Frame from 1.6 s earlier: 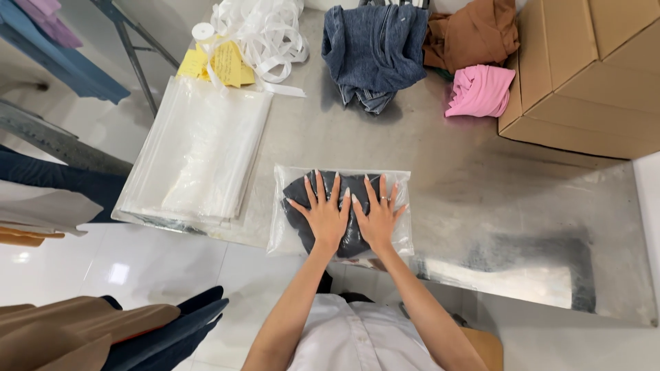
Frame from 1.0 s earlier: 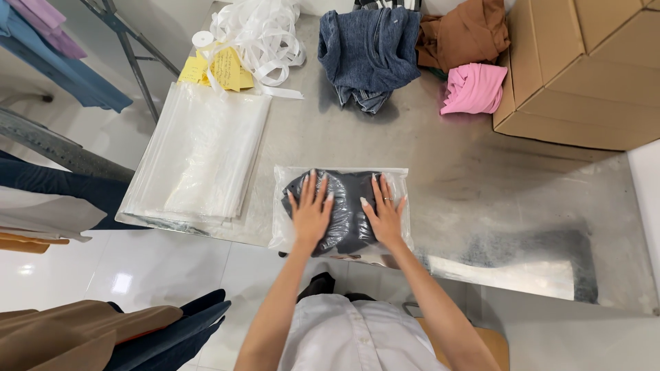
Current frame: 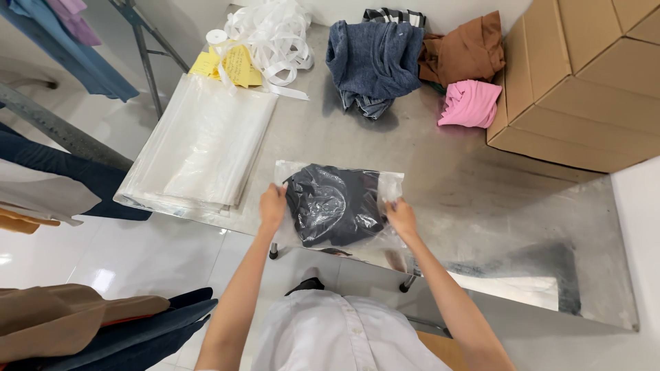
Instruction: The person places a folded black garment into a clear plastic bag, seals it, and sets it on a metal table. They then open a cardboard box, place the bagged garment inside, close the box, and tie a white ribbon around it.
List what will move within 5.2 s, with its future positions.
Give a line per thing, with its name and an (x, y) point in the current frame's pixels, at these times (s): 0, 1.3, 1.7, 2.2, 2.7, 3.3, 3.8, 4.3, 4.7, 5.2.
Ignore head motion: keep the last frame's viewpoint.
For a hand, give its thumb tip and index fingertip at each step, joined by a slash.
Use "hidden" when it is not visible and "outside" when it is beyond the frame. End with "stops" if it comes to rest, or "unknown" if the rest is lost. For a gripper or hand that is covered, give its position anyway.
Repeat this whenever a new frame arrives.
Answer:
black garment in clear plastic bag: (336, 206) (329, 128) stops
brown cardboard mailer box: hidden outside outside outside outside outside (481, 17) (447, 181) (488, 196) (491, 189)
left hand: (284, 185)/(280, 195) outside/(450, 1) outside outside outside outside (324, 74)/(317, 73) (362, 185)/(349, 180) (415, 187)/(392, 188) (412, 184)/(393, 189)
right hand: (385, 202)/(390, 207) (619, 94)/(627, 90) outside outside outside outside (590, 142)/(582, 132) (523, 263)/(507, 258) (566, 270)/(549, 271) (568, 262)/(566, 266)

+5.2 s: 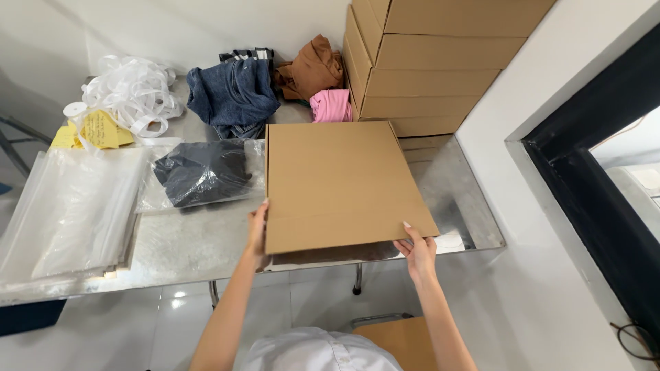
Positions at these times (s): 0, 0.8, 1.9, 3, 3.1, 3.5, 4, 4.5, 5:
black garment in clear plastic bag: (203, 174) (203, 174) (203, 174) (212, 176) (210, 174) (208, 170) (331, 185) (334, 199) (330, 195)
brown cardboard mailer box: (343, 185) (348, 189) (336, 172) stops
left hand: (271, 202)/(266, 211) (263, 151)/(263, 160) (218, 211)/(227, 211) (208, 181)/(208, 194) (203, 180)/(205, 190) (211, 190)/(207, 194) (272, 224)/(290, 206) (287, 217)/(280, 207) (280, 169)/(267, 160)
right hand: (406, 223)/(413, 227) (455, 145)/(443, 142) (370, 191)/(368, 189) (266, 206)/(261, 215) (251, 206)/(245, 212) (256, 172)/(246, 172) (375, 198)/(365, 197) (366, 202)/(370, 209) (396, 193)/(406, 197)

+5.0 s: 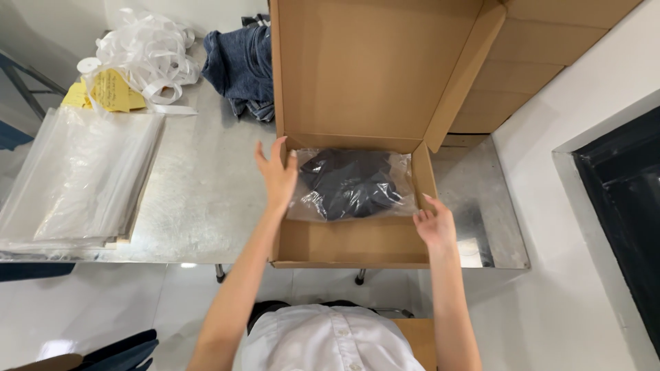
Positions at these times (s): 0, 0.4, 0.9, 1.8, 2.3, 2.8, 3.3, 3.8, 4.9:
brown cardboard mailer box: (356, 165) (359, 169) (367, 203) (357, 215) (356, 219) (351, 210) (352, 203) (327, 198) (278, 169)
left hand: (297, 152)/(284, 140) (279, 136)/(280, 128) (265, 180)/(269, 179) (295, 239)/(269, 217) (288, 236)/(271, 239) (261, 251)/(264, 237) (267, 244)/(267, 235) (251, 203)/(249, 210) (172, 147)/(175, 149)
right hand: (423, 192)/(433, 197) (463, 207)/(465, 195) (480, 186)/(455, 178) (432, 251)/(441, 223) (427, 246)/(440, 233) (412, 264)/(439, 242) (435, 257)/(449, 240) (393, 198)/(401, 193) (221, 148)/(226, 131)

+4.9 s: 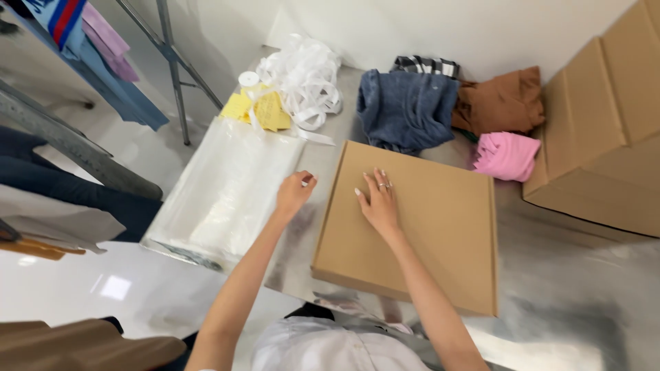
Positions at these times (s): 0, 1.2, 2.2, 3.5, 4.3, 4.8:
brown cardboard mailer box: (410, 227) (401, 217) stops
long white ribbon: hidden (311, 106) (335, 140) (329, 159) (336, 134) (341, 133)
left hand: (313, 179)/(312, 179) (314, 125)/(313, 121) (280, 141)/(276, 132) (287, 130)/(293, 127) (280, 127)/(270, 112) (277, 132)/(270, 111)
right hand: (359, 191)/(366, 175) (351, 167)/(353, 152) (344, 133)/(342, 125) (314, 152)/(315, 145) (352, 110)/(345, 115) (362, 115)/(356, 113)

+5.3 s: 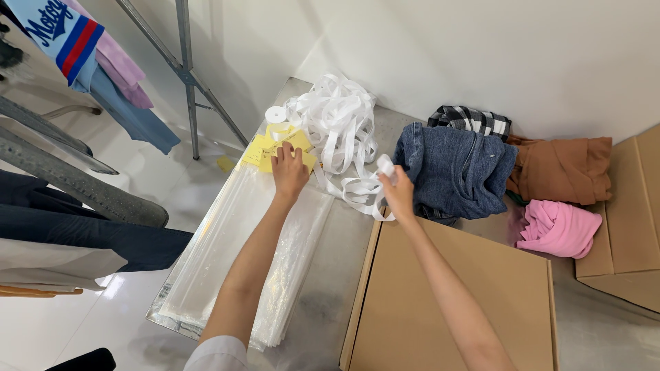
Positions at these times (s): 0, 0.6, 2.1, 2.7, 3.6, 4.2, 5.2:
long white ribbon: (367, 188) (352, 181) (546, 339) (449, 352) outside outside outside
left hand: (300, 167)/(300, 156) (293, 168)/(288, 144) (540, 365)/(541, 367) (350, 303)/(354, 300) outside outside outside
right hand: (379, 175)/(383, 170) (332, 193)/(343, 174) (602, 337)/(600, 323) outside outside outside outside

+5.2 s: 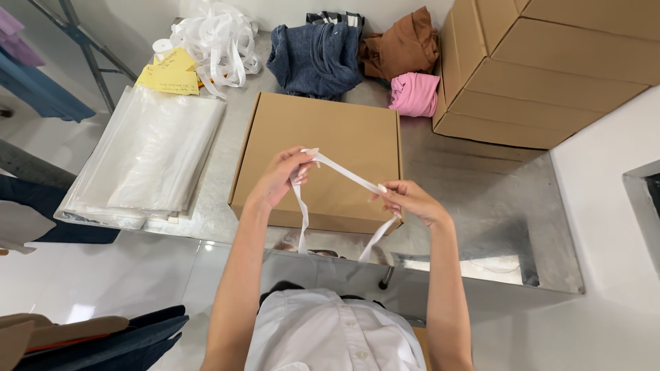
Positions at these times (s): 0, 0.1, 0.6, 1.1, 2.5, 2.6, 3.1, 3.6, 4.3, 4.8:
long white ribbon: (345, 173) (343, 167) (330, 191) (311, 212) (326, 148) (326, 151) (329, 163) (328, 171) (326, 172) (328, 160)
left hand: (313, 154)/(313, 160) (300, 154)/(299, 160) (290, 183)/(296, 179) (289, 203)/(289, 210) (253, 136)/(249, 141) (250, 139)/(247, 143) (250, 152)/(247, 157) (248, 164)/(248, 169) (237, 157)/(238, 162) (250, 163)/(251, 169)
right hand: (382, 189)/(375, 194) (387, 181)/(382, 183) (365, 181)/(364, 186) (333, 216)/(334, 223) (401, 155)/(405, 159) (402, 158)/(406, 163) (409, 170)/(411, 175) (408, 192)/(405, 189) (416, 191)/(415, 190) (398, 178)/(400, 182)

